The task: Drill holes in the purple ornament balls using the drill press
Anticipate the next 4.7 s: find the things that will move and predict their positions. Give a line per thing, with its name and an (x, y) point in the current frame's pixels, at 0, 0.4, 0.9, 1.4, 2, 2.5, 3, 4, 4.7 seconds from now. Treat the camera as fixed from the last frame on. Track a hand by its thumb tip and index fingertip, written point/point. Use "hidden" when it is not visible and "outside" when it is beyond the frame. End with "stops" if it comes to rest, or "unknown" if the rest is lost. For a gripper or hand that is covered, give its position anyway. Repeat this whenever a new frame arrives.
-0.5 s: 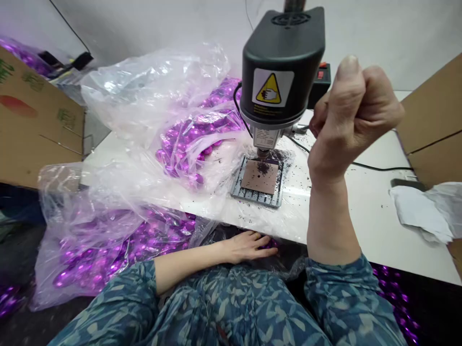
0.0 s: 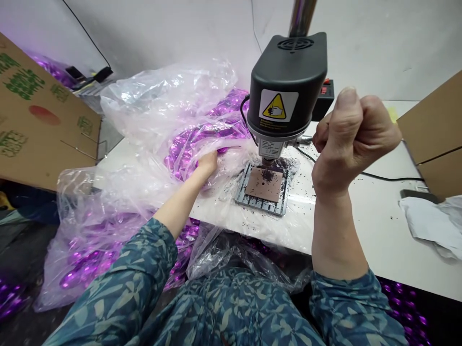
drill press feed lever: (319, 137) (318, 140) (311, 151) (306, 160) (318, 142) (318, 141) (318, 143) (319, 144) (312, 151)
purple ornament ball: hidden (231, 167) (303, 297) hidden hidden hidden hidden hidden hidden
purple ornament ball: hidden hidden hidden hidden hidden (242, 164) (249, 170) (264, 177) (265, 180)
left hand: (215, 155)/(217, 151) (237, 174)/(233, 161) (318, 299)/(309, 289) (327, 310)/(350, 309) unknown

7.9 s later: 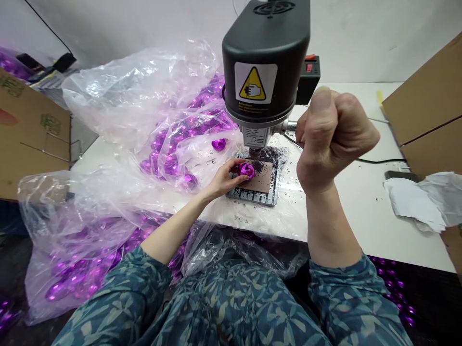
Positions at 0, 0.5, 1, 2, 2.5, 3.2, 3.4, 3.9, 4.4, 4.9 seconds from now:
drill press feed lever: (300, 126) (301, 126) (301, 127) (294, 141) (293, 143) (299, 129) (298, 123) (302, 123) (303, 126) (304, 126)
purple ornament ball: (246, 172) (252, 169) (256, 171) (255, 172) (255, 172) (268, 245) hidden hidden hidden hidden
purple ornament ball: (219, 144) (219, 144) (219, 144) (219, 144) (219, 144) (219, 144) (219, 144) (223, 148) (246, 168) (255, 171)
left hand: (250, 177)/(244, 163) (255, 176)/(249, 161) (260, 179)/(254, 162) (261, 179)/(252, 165) (262, 179)/(252, 165) (258, 260)/(273, 256) (243, 192)/(249, 192) (231, 154)/(224, 144) (248, 173)/(237, 164) (257, 179)/(250, 164)
right hand: (318, 91)/(317, 141) (317, 93)/(316, 138) (316, 95)/(316, 139) (296, 150)/(299, 176) (293, 155)/(296, 180) (323, 67)/(319, 121) (324, 59)/(325, 124) (328, 60)/(319, 127) (333, 66)/(317, 128) (338, 64)/(309, 128)

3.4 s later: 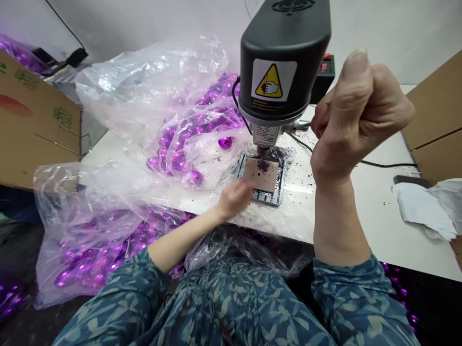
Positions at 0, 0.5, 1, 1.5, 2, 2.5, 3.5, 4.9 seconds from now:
drill press feed lever: (315, 123) (319, 123) (319, 127) (321, 126) (312, 135) (307, 142) (320, 119) (316, 114)
purple ornament ball: (225, 142) (231, 147) (254, 167) (263, 171) (266, 170) (265, 170) (285, 248) hidden
left hand: (248, 191)/(254, 192) (237, 153)/(231, 143) (254, 172)/(243, 163) (263, 179)/(256, 164) (268, 179)/(258, 164) (267, 179)/(258, 165) (279, 264)/(285, 256) (204, 146)/(206, 144)
right hand: (352, 60)/(340, 125) (354, 61)/(333, 128) (358, 67)/(332, 129) (364, 65)/(324, 128) (330, 123)/(316, 164) (305, 154)/(305, 180) (375, 44)/(348, 100) (371, 19)/(341, 103)

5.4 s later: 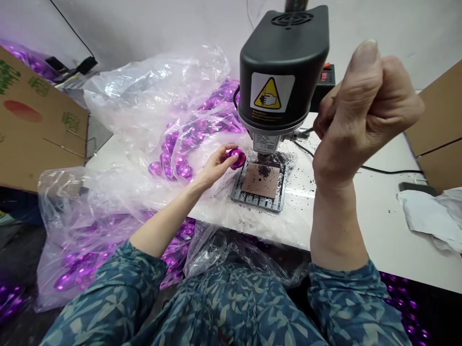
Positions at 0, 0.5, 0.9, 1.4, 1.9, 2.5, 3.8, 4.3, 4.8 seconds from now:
drill press feed lever: (318, 127) (321, 131) (319, 132) (320, 136) (309, 146) (309, 145) (315, 128) (315, 128) (314, 135)
purple ornament ball: (237, 158) (253, 170) (260, 173) (262, 175) (263, 176) (262, 176) hidden hidden hidden
purple ornament ball: hidden hidden hidden hidden hidden hidden hidden (223, 145) (216, 165)
left hand: (238, 157)/(238, 149) (257, 169)/(246, 164) (261, 181)/(256, 166) (266, 183)/(258, 169) stops
right hand: (365, 48)/(341, 119) (363, 65)/(345, 120) (363, 66)/(342, 115) (350, 89)/(337, 140) (326, 150)/(316, 181) (321, 141)/(309, 176) (354, 78)/(335, 148) (354, 84)/(339, 151) (354, 86)/(334, 147)

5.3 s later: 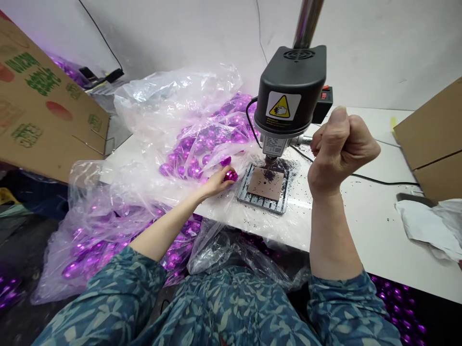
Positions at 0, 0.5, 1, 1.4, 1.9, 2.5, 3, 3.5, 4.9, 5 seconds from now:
drill press feed lever: (315, 141) (315, 142) (316, 142) (316, 142) (315, 142) (309, 152) (309, 150) (313, 144) (315, 141) (316, 141)
purple ornament ball: (231, 176) (255, 175) (276, 170) (279, 173) (279, 174) (276, 171) (275, 171) (276, 255) hidden hidden
purple ornament ball: (225, 161) (225, 161) (225, 161) (225, 161) (225, 161) (225, 161) (225, 161) (225, 161) (259, 174) (261, 175)
left hand: (233, 181)/(235, 175) (242, 163)/(241, 165) (264, 176)/(254, 168) (269, 185)/(263, 171) (270, 185)/(264, 173) (272, 185)/(264, 174) (273, 185)/(264, 174) (269, 269)/(276, 263) (261, 174)/(256, 169) (262, 175)/(257, 169)
right hand: (340, 111)/(329, 152) (337, 116)/(326, 153) (336, 120)/(324, 157) (337, 122)/(326, 157) (331, 126)/(323, 161) (313, 160)/(314, 186) (316, 152)/(310, 179) (331, 104)/(328, 143) (339, 112)/(331, 148) (339, 113)/(330, 148)

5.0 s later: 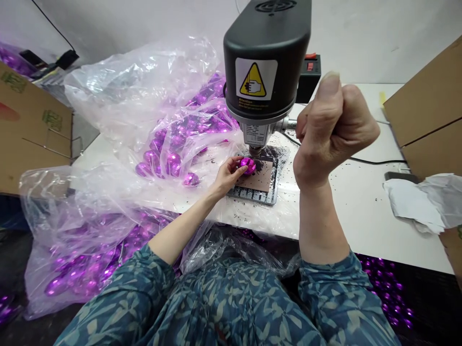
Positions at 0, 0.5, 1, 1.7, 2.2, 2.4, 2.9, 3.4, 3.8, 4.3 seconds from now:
drill press feed lever: (300, 124) (300, 124) (294, 133) (293, 138) (298, 128) (300, 129) (294, 123) (298, 123) (299, 126) (302, 125)
purple ornament ball: (248, 166) (255, 169) (255, 169) (255, 169) (253, 170) (255, 198) (257, 238) hidden hidden hidden
purple ornament ball: hidden hidden hidden hidden hidden hidden hidden (211, 149) (237, 172) (247, 169)
left hand: (249, 165)/(244, 159) (257, 173)/(253, 162) (258, 174)/(254, 163) (260, 173)/(254, 163) (258, 174)/(251, 165) (262, 205)/(257, 190) (253, 217)/(258, 214) (219, 147)/(216, 149) (239, 174)/(235, 164) (253, 177)/(246, 161)
right hand: (328, 80)/(318, 132) (325, 85)/(318, 136) (307, 125)/(299, 163) (297, 151)/(298, 177) (323, 90)/(313, 139) (331, 62)/(320, 114) (324, 57)/(318, 124) (328, 70)/(318, 133) (327, 78)/(318, 129) (328, 87)/(308, 132)

